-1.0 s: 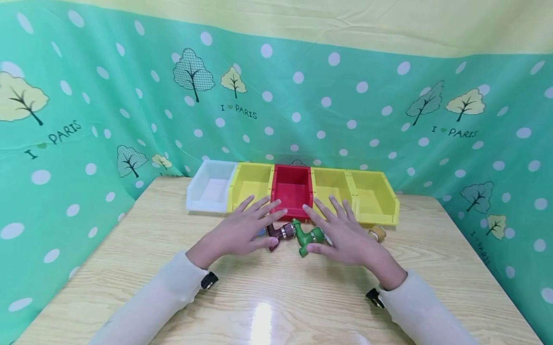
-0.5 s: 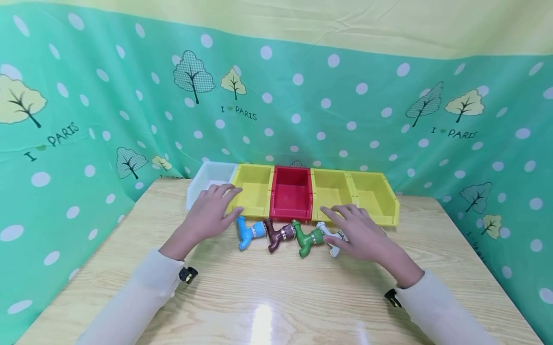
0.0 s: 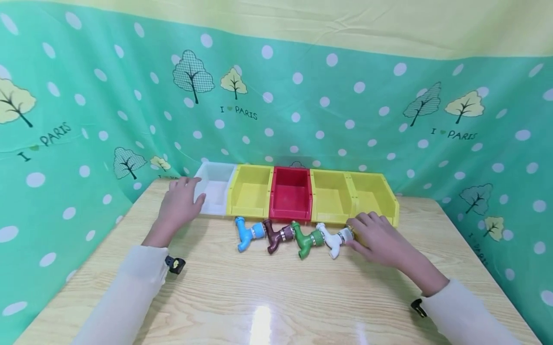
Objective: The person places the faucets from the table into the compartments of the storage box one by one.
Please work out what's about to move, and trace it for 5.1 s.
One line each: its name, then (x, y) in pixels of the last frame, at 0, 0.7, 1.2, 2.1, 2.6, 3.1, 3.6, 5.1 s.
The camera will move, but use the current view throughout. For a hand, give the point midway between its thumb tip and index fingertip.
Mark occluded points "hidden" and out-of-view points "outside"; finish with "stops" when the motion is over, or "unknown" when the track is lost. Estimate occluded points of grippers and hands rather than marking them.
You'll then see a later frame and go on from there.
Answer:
orange faucet: (372, 239) (372, 239) (367, 244) (367, 244) (371, 247) (371, 223) (369, 199) (365, 207)
left hand: (197, 187) (182, 189) stops
right hand: (346, 236) (360, 245) (369, 257) (368, 266) (373, 270) (376, 247) (371, 219) (362, 214)

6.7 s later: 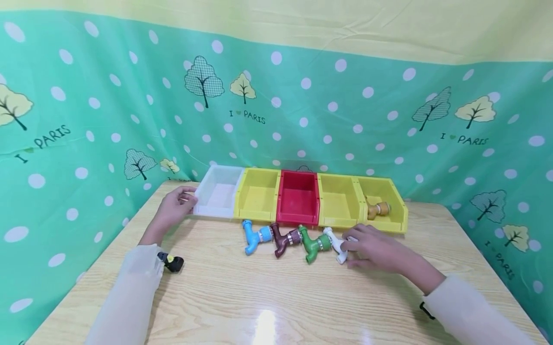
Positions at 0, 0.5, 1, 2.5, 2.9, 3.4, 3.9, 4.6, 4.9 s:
white faucet: (338, 244) (338, 245) (338, 247) (331, 199) (331, 201) (331, 204) stops
right hand: (343, 261) (339, 263) (338, 260) (333, 210) (330, 209) (333, 212) (332, 211) (331, 210) (325, 220)

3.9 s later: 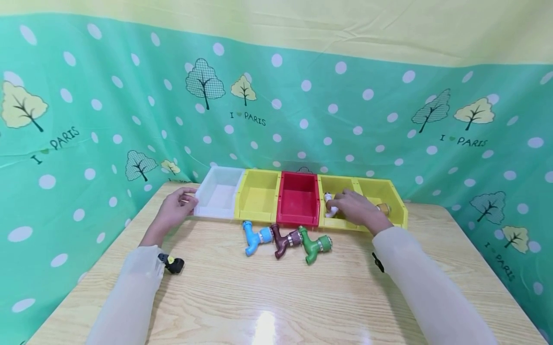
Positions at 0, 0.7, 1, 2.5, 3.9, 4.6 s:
green faucet: (314, 245) (314, 245) (314, 245) (308, 246) (307, 221) (296, 198)
right hand: (332, 213) (331, 211) (325, 221) (305, 263) (305, 242) (293, 213)

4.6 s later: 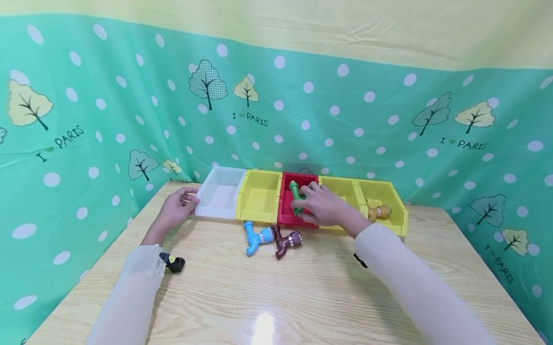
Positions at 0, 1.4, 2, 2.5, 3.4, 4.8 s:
right hand: (294, 214) (286, 207) (286, 208) (286, 209) (289, 205) (368, 195)

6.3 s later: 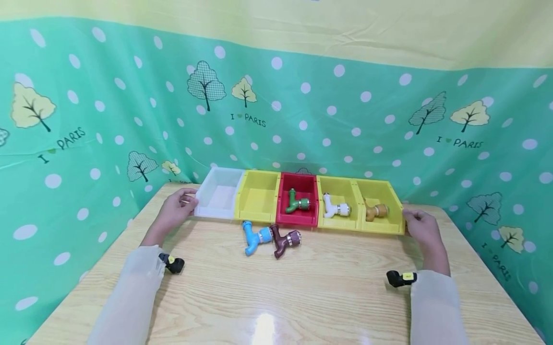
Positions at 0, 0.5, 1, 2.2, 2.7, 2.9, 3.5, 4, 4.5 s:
blue faucet: (257, 239) (257, 239) (257, 239) (260, 239) (259, 239) (259, 239) (259, 233) (263, 208) (261, 198)
left hand: (192, 196) (191, 193) (227, 216) (253, 255) (255, 255) (255, 256) (253, 248) (256, 222) (257, 212)

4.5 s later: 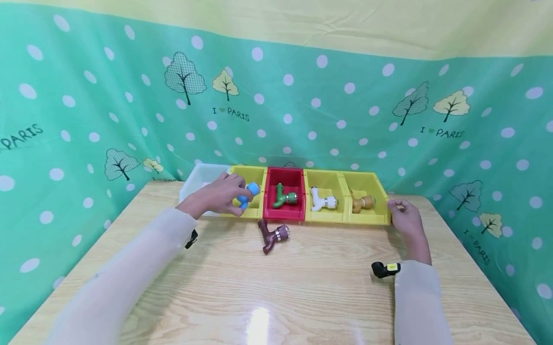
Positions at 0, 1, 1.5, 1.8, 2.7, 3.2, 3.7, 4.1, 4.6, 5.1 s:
left hand: (242, 208) (242, 204) (244, 206) (244, 207) (250, 202) (260, 233) (267, 244) (275, 251) stops

